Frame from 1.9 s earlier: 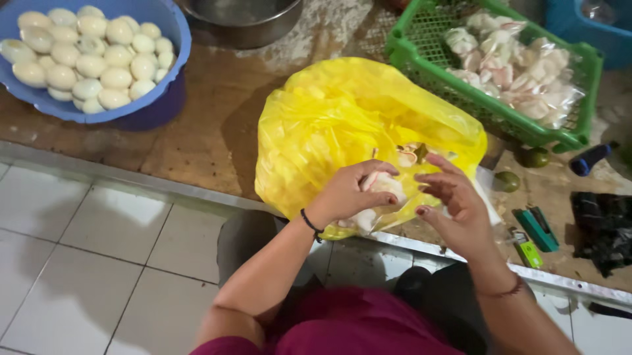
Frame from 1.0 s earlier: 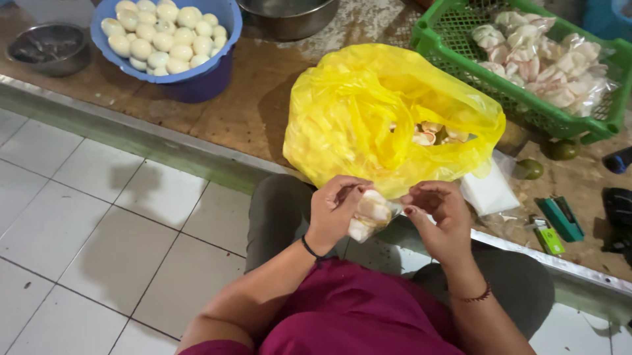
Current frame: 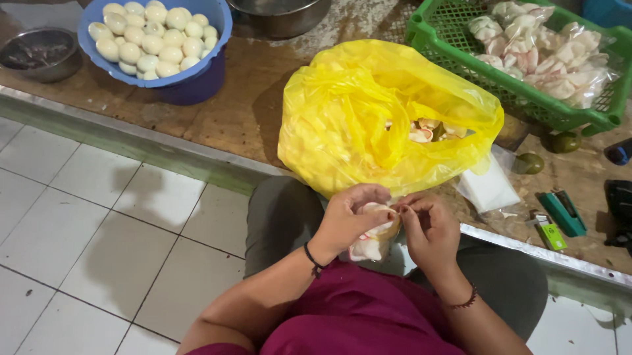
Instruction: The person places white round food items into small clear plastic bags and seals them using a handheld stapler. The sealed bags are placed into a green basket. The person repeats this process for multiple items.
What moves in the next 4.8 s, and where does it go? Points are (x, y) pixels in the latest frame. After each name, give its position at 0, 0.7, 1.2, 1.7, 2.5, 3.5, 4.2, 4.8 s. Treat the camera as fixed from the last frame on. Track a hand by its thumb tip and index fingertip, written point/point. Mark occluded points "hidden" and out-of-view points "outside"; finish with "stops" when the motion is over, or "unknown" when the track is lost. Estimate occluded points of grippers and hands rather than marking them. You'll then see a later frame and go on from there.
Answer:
small clear bag of white crackers: (373, 233) (391, 232) (400, 224) (399, 231) (403, 236) (422, 254) (429, 261) (428, 277)
left hand: (386, 216)/(386, 195) (404, 203)/(406, 196) (386, 195)/(390, 190) (411, 210)/(416, 188) (402, 204)/(398, 199) (432, 222)/(436, 218) (427, 220)/(434, 218) (431, 233)/(437, 228)
right hand: (407, 209)/(411, 210) (415, 207)/(412, 190) (429, 204)/(427, 193) (431, 210)/(430, 198) (440, 219)/(437, 208) (463, 233)/(461, 226) (460, 242)/(459, 228) (466, 252)/(464, 238)

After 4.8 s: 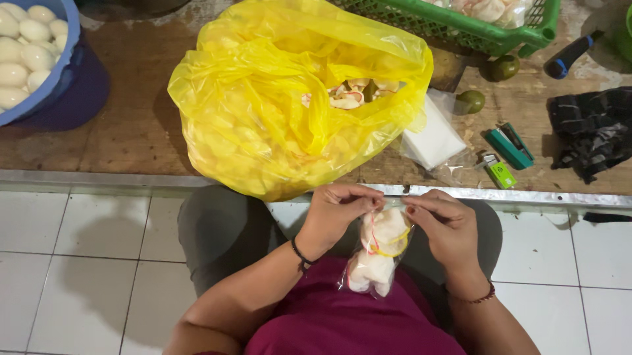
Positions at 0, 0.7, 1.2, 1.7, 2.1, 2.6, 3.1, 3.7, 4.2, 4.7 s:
small clear bag of white crackers: (378, 248) (382, 255) (381, 255) (372, 236) (369, 214) (359, 219) (359, 224) (360, 225) (364, 223) (368, 225)
left hand: (373, 203)/(378, 197) (372, 216)/(376, 218) (382, 225)/(372, 225) (379, 208)/(371, 200) (382, 185)/(388, 168) (374, 190)/(376, 188) (370, 188)/(376, 191) (369, 191)/(377, 198) (371, 189)/(379, 196) (376, 199)/(381, 189)
right hand: (411, 212)/(407, 199) (419, 229)/(416, 224) (416, 235)/(413, 234) (410, 213)/(407, 201) (400, 187)/(400, 183) (388, 191)/(391, 186) (397, 202)/(398, 196) (397, 208)/(400, 206) (398, 209)/(402, 208) (406, 199)/(399, 190)

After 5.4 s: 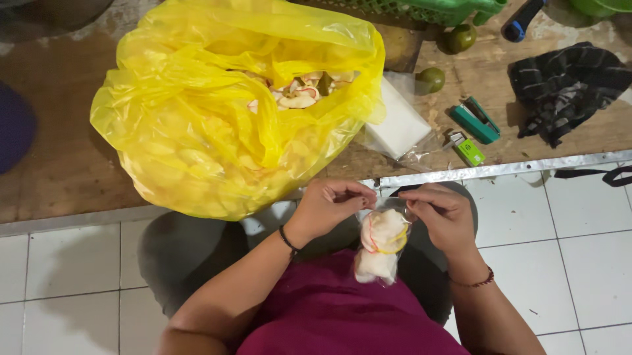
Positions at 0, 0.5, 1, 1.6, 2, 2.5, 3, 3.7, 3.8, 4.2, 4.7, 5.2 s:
small clear bag of white crackers: (382, 243) (375, 243) (371, 244) (370, 243) (374, 246) (373, 252) (370, 253) (369, 259) stops
left hand: (362, 202)/(371, 195) (364, 206)/(367, 203) (372, 211)/(365, 197) (362, 207)/(368, 202) (360, 210)/(369, 205) (361, 219)/(367, 218) (364, 221)/(363, 217) (366, 230)/(366, 225) stops
right hand: (413, 204)/(403, 197) (410, 213)/(401, 208) (399, 211)/(394, 204) (403, 216)/(399, 209) (408, 219)/(404, 212) (407, 228)/(404, 223) (402, 232)/(398, 228) (403, 238)/(398, 226) (402, 243)/(400, 228) (406, 250)/(405, 226) (405, 240)/(407, 240) (404, 246)/(407, 234)

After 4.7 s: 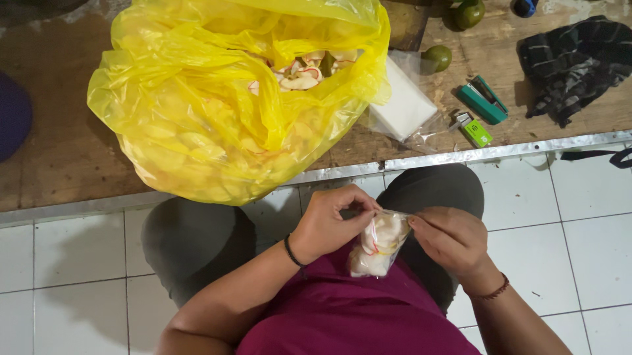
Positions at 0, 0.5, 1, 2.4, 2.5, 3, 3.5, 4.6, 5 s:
small clear bag of white crackers: (378, 244) (378, 245) (377, 245) (347, 202) (348, 205) hidden hidden (348, 212) (351, 216)
teal handheld stapler: (483, 101) (483, 101) (483, 101) (512, 66) (503, 77) (406, 194) (398, 199) (394, 177) (394, 178)
left hand: (372, 213)/(373, 209) (371, 216)/(372, 212) (372, 217)/(378, 198) (362, 169)/(360, 165) (367, 172)/(365, 167) (381, 190)/(377, 188) (379, 200)/(378, 196) (368, 183)/(369, 174) (356, 187)/(356, 190)
right hand: (414, 221)/(416, 221) (413, 228)/(416, 215) (413, 224)/(411, 218) (494, 66)/(502, 53) (483, 89)/(492, 59) (408, 216)/(404, 176) (401, 216)/(406, 183) (389, 192)/(384, 160) (383, 193)/(383, 173)

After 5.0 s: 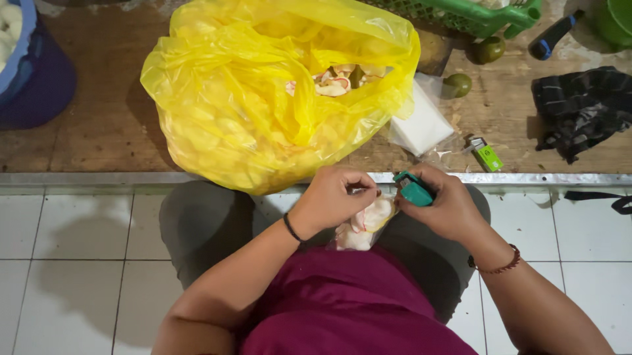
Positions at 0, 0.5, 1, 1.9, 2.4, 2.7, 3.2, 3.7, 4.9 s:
small clear bag of white crackers: (365, 223) (369, 235) (377, 233) (385, 238) (374, 228) (374, 222) (379, 216) (377, 216) (374, 211)
teal handheld stapler: (414, 189) (414, 216) (404, 221) (396, 227) (410, 201) (410, 197) (408, 209) (399, 217) (398, 212)
left hand: (374, 195)/(374, 198) (386, 213)/(383, 209) (382, 218)/(382, 215) (378, 228)/(385, 225) (380, 206)/(381, 198) (378, 202)/(377, 196) (371, 207)/(376, 202) (372, 211)/(378, 205) (390, 237)/(397, 189)
right hand: (398, 205)/(400, 186) (406, 238)/(406, 195) (403, 240)/(414, 214) (403, 249)/(408, 227) (402, 223)/(402, 185) (396, 215)/(399, 196) (398, 232)/(407, 191) (401, 235)/(400, 198) (402, 223)/(411, 206)

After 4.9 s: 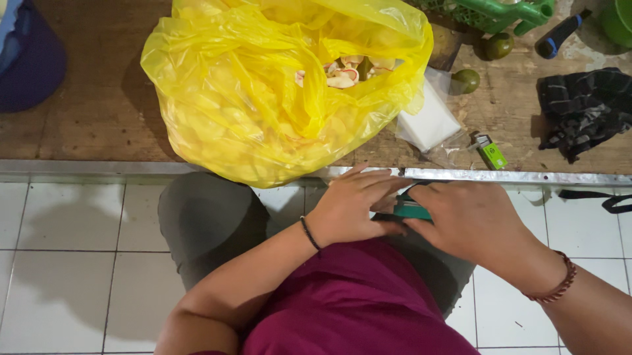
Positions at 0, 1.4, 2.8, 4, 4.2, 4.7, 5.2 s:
small clear bag of white crackers: (381, 205) (329, 183) hidden hidden hidden hidden hidden
teal handheld stapler: (408, 206) (501, 123) hidden (510, 131) stops
left hand: (397, 231)/(405, 183) (327, 125)/(344, 125) (281, 127)/(308, 108) (349, 194)/(367, 172) (349, 193)/(368, 172) (348, 195)/(368, 174) (343, 189)/(362, 168)
right hand: (409, 218)/(419, 200) (476, 114)/(512, 104) (436, 4)/outside (417, 134)/(433, 107) (420, 131)/(428, 110) (422, 128)/(434, 109) (463, 108)/(461, 103)

